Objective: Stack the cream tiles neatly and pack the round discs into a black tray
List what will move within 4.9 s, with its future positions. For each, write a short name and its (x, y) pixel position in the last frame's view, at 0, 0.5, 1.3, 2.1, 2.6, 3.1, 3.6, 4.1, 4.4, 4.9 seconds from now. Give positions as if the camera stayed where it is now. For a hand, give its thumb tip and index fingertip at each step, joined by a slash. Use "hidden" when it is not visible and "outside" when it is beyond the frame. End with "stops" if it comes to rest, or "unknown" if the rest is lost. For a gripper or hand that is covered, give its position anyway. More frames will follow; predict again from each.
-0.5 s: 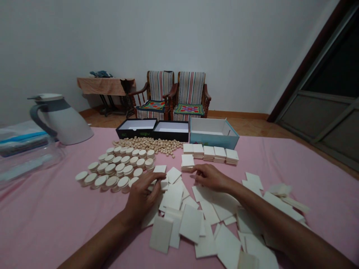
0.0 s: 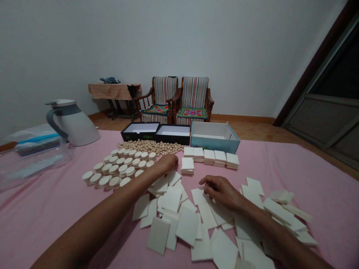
cream square tile: hidden hidden hidden hidden (168, 174) (171, 164) (175, 160) (179, 155) stops
cream square tile: (174, 177) (174, 177) (174, 177) (174, 177) (174, 177) (174, 177) (174, 177) (174, 177) (174, 179) (172, 163)
left hand: (179, 163)/(178, 159) (179, 154)/(178, 150) (179, 152)/(178, 149) (169, 176)/(176, 171) (166, 186)/(180, 175) (168, 174)/(170, 162) unknown
right hand: (206, 188)/(200, 186) (206, 192)/(200, 191) stops

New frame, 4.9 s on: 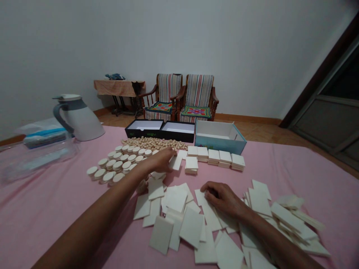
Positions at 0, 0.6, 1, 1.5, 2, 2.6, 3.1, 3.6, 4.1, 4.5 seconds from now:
cream square tile: (176, 162) (182, 153) (182, 154) (182, 154) (182, 154) hidden hidden hidden hidden hidden
cream square tile: (159, 175) (159, 175) (162, 174) (163, 175) (171, 170) (181, 148) (183, 153) stops
cream square tile: (177, 200) (177, 200) (177, 200) (177, 200) (177, 200) (177, 200) (177, 200) (177, 200) (177, 197) (201, 187)
left hand: (172, 171)/(177, 159) (173, 158)/(177, 154) (162, 177)/(168, 172) (161, 174)/(167, 172) (169, 175)/(170, 169) (185, 148)/(179, 146) (181, 152)/(179, 148) (174, 157)/(178, 152) (168, 188)/(173, 186) (165, 187)/(171, 185)
right hand: (209, 195)/(203, 194) (209, 194)/(203, 194) (208, 194)/(203, 194) (209, 194)/(203, 194) (209, 194)/(203, 194) (209, 194)/(203, 194) (209, 193)/(203, 193) (209, 194)/(202, 194) (183, 203)/(184, 191) (208, 181)/(207, 181)

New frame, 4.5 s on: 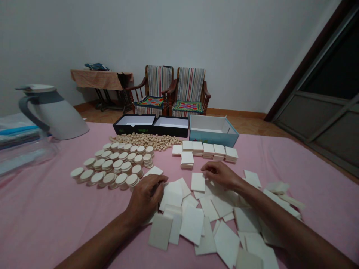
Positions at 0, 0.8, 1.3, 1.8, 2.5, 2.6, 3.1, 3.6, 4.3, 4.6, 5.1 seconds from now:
cream square tile: (198, 182) (182, 149) (176, 149) (175, 149) (175, 149) (175, 149) (175, 149) hidden hidden hidden hidden
cream square tile: (175, 190) (175, 190) (175, 190) (173, 195) (183, 191) (182, 190) (184, 189) (177, 146) stops
right hand: (204, 175)/(203, 175) (185, 159)/(181, 145) (178, 152)/(179, 141) (185, 204)/(171, 187) (184, 205)/(175, 180) (188, 203)/(172, 183) (192, 197)/(175, 193) (174, 154)/(178, 144) (175, 158)/(174, 145) (174, 156)/(174, 145) (189, 194)/(181, 182)

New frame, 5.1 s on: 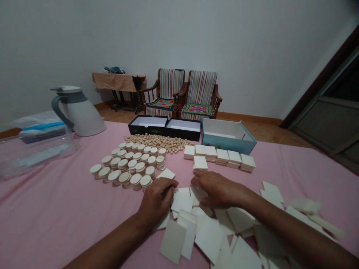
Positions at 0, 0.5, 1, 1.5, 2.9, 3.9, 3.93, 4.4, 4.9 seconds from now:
cream square tile: (198, 195) (201, 200) (200, 200) (202, 188) (191, 148) stops
cream square tile: (183, 203) (183, 203) (183, 203) (183, 203) (183, 203) (183, 203) (183, 203) (185, 202) (187, 171)
left hand: (171, 188)/(178, 186) (171, 188)/(178, 187) (170, 189)/(178, 187) (176, 193)/(183, 192) (184, 167)/(188, 169) (189, 160)/(192, 162) (188, 160)/(192, 162) (176, 208)/(191, 194) (186, 179)/(184, 170)
right hand: (203, 201)/(195, 187) (202, 182)/(195, 176) (204, 211)/(200, 195) (201, 198)/(196, 181) (229, 204)/(221, 204) (228, 208)/(219, 205) stops

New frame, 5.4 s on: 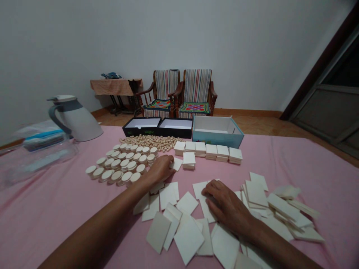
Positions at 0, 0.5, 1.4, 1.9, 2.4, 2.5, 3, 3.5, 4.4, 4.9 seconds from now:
cream square tile: (168, 197) (168, 197) (172, 173) (177, 160) (176, 160) (176, 160) (176, 160) hidden hidden hidden
cream square tile: hidden hidden hidden hidden (159, 184) (160, 184) (174, 159) (176, 162) (177, 159) hidden
cream square tile: hidden hidden hidden hidden hidden hidden hidden hidden (159, 176) (176, 160)
left hand: (173, 170)/(173, 164) (169, 180)/(172, 175) (174, 183)/(179, 165) (166, 169)/(174, 161) (157, 181)/(160, 182) (159, 180)/(162, 178) (177, 164)/(175, 154) (174, 167)/(174, 151) (156, 181)/(165, 177) (174, 169)/(176, 156)

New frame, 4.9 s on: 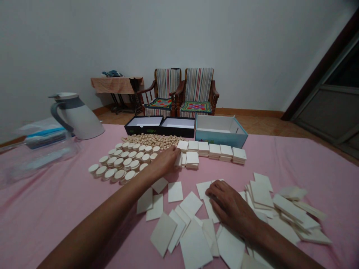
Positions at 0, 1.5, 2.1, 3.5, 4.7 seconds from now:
cream square tile: (160, 185) (181, 155) (181, 153) (181, 155) hidden
cream square tile: (175, 192) (175, 192) (175, 192) (176, 191) (181, 155)
left hand: (177, 168)/(179, 155) (178, 154)/(176, 149) (176, 159)/(180, 155) (170, 203)/(176, 184) (178, 165)/(181, 153)
right hand: (215, 200)/(207, 199) (214, 200)/(207, 199) (214, 200)/(206, 199) (213, 200)/(207, 200) (206, 187)/(201, 186)

